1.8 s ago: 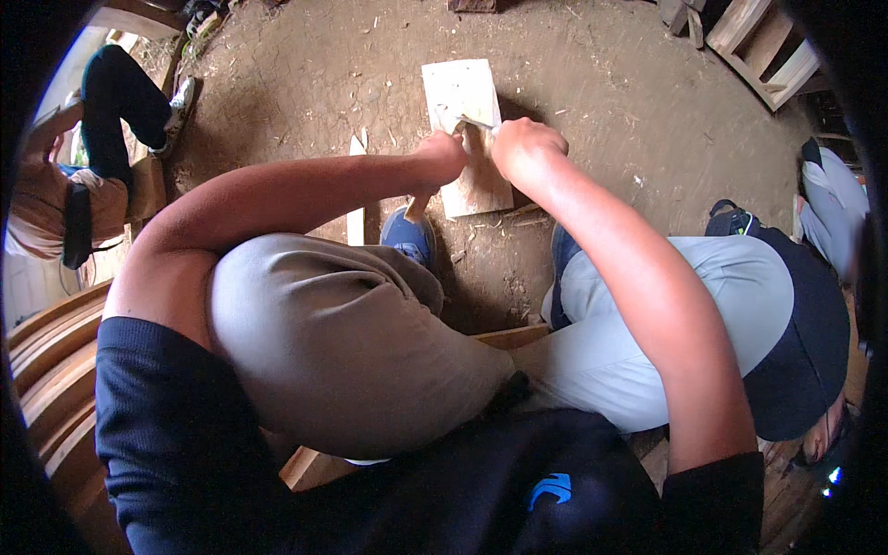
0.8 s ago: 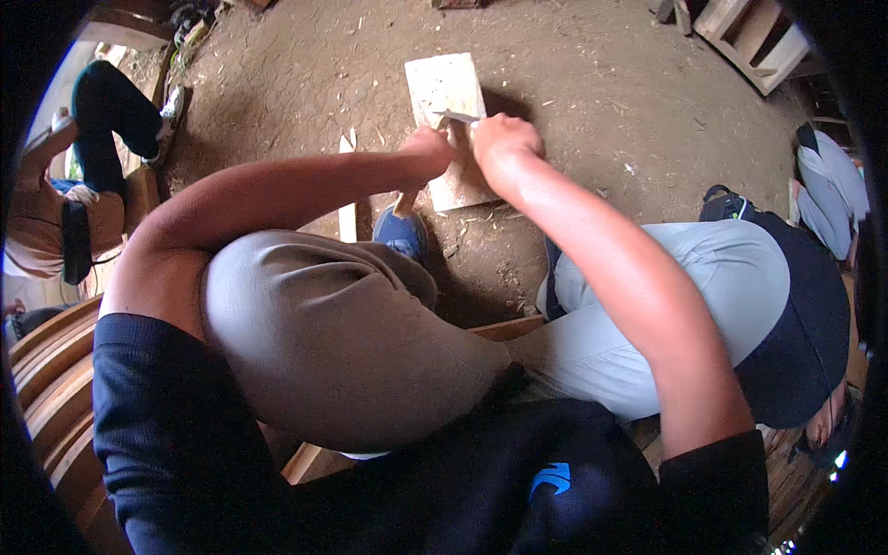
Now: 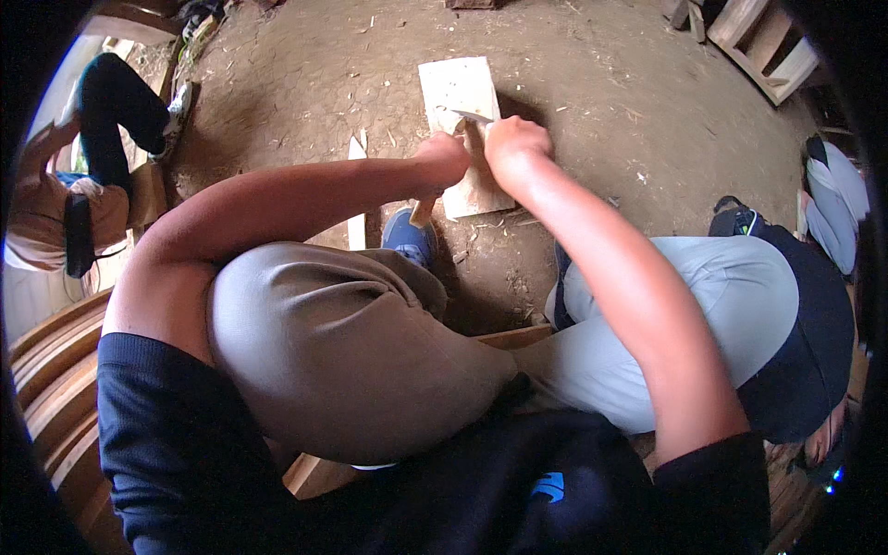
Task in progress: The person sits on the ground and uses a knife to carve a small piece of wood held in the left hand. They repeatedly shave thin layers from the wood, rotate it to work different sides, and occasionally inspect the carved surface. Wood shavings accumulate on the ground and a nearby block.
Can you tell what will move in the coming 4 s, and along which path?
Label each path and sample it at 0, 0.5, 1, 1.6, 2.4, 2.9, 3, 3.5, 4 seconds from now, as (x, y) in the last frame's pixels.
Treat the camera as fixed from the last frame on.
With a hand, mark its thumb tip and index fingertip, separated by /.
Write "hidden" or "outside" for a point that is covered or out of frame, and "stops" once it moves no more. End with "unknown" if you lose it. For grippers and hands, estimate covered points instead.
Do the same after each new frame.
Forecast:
small carved wooden stick: (440, 173) (439, 178) (442, 175) (437, 173) (433, 171) (430, 169) (426, 169) (424, 164) (420, 171)
left hand: (467, 139)/(449, 156) (468, 147)/(448, 156) (466, 138)/(447, 159) (466, 147)/(447, 157) (459, 152)/(441, 150) (453, 152)/(434, 147) (450, 150)/(431, 146) (453, 142)/(432, 151) (449, 138)/(432, 147)
right hand: (505, 144)/(510, 143) (510, 155)/(510, 148) (509, 139)/(519, 143) (507, 144)/(511, 139) (505, 170)/(508, 152) (505, 185)/(507, 155) (502, 186)/(507, 157) (504, 163)/(496, 167) (509, 144)/(513, 147)

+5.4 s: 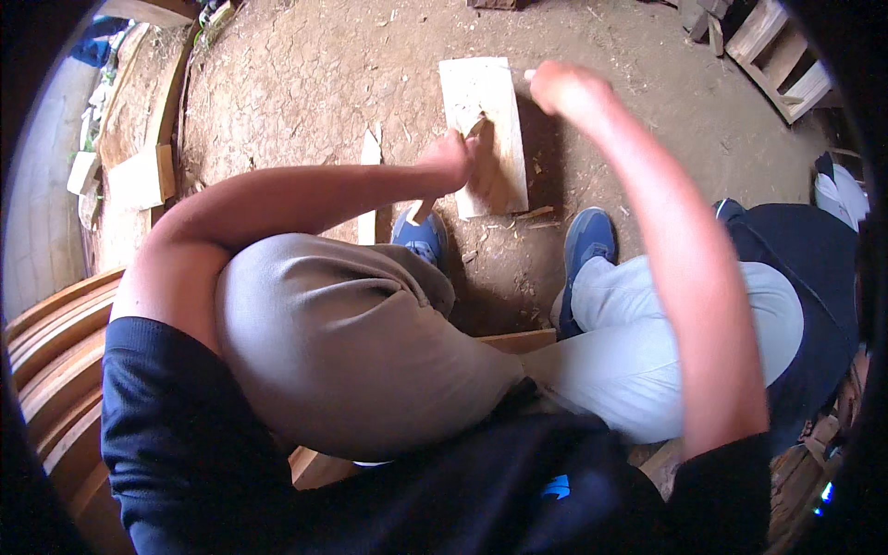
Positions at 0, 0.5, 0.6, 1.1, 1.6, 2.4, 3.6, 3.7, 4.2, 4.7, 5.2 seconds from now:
curved knife with wooden handle: (524, 74) (505, 122) (504, 123) (497, 114) (547, 96) (522, 56) (493, 103) (498, 106) (528, 76) (508, 92) (517, 104)
small carved wooden stick: (448, 172) (445, 173) (443, 174) (441, 173) (417, 131) (370, 100) (368, 89) (366, 88) (378, 88) (360, 97) (361, 91)
left hand: (475, 139)/(454, 149) (470, 139)/(450, 151) (469, 140)/(448, 152) (466, 139)/(447, 156) (430, 101)/(415, 116) (383, 75)/(369, 85) (381, 68)/(368, 83) (379, 68)/(367, 83) (384, 65)/(370, 77) (378, 66)/(364, 82) (377, 66)/(361, 81)
right hand: (548, 89)/(551, 89) (529, 134)/(536, 136) (533, 139)/(539, 139) (526, 130)/(532, 132) (564, 103)/(576, 107) (525, 67)/(532, 61) (518, 102)/(518, 95) (520, 105)/(523, 100) (538, 71)/(547, 70) (540, 96)/(544, 87) (548, 99)/(549, 92)

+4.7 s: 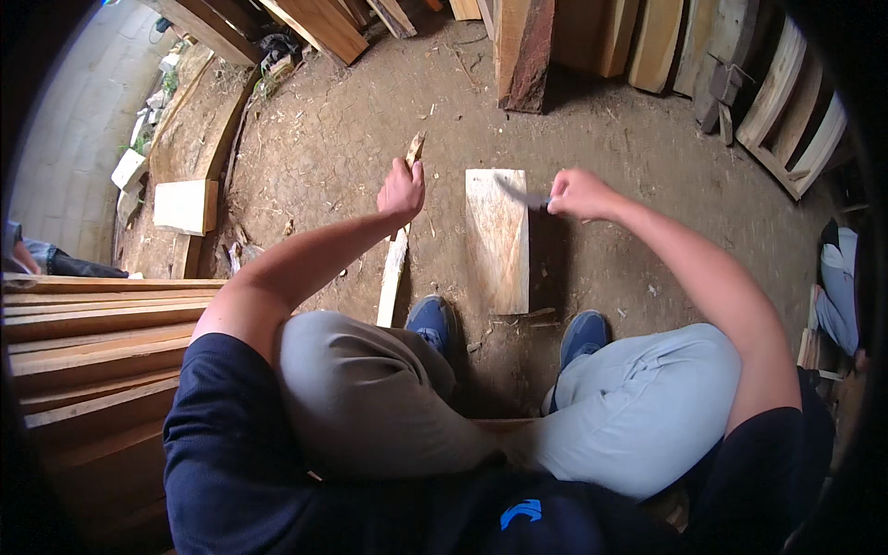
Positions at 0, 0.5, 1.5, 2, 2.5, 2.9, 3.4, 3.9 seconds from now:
curved knife with wooden handle: (530, 201) (535, 215) (532, 172) (543, 154) (564, 126) (560, 163) (553, 126) (536, 133)
small carved wooden stick: (402, 186) (404, 181) (399, 191) (392, 192) (392, 192) (414, 195) (449, 201) (470, 207)
left hand: (422, 161)/(407, 172) (420, 161)/(405, 171) (416, 171)/(401, 177) (411, 170)/(395, 177) (411, 167)/(396, 175) (431, 178)/(425, 191) (473, 174)/(464, 206) (496, 190)/(485, 203)
right hand: (557, 207)/(562, 198) (562, 212)/(565, 204) (548, 180)/(552, 177) (556, 171)/(560, 169) (577, 139)/(584, 133) (568, 173)/(575, 170) (530, 158)/(546, 170) (516, 179)/(531, 167)

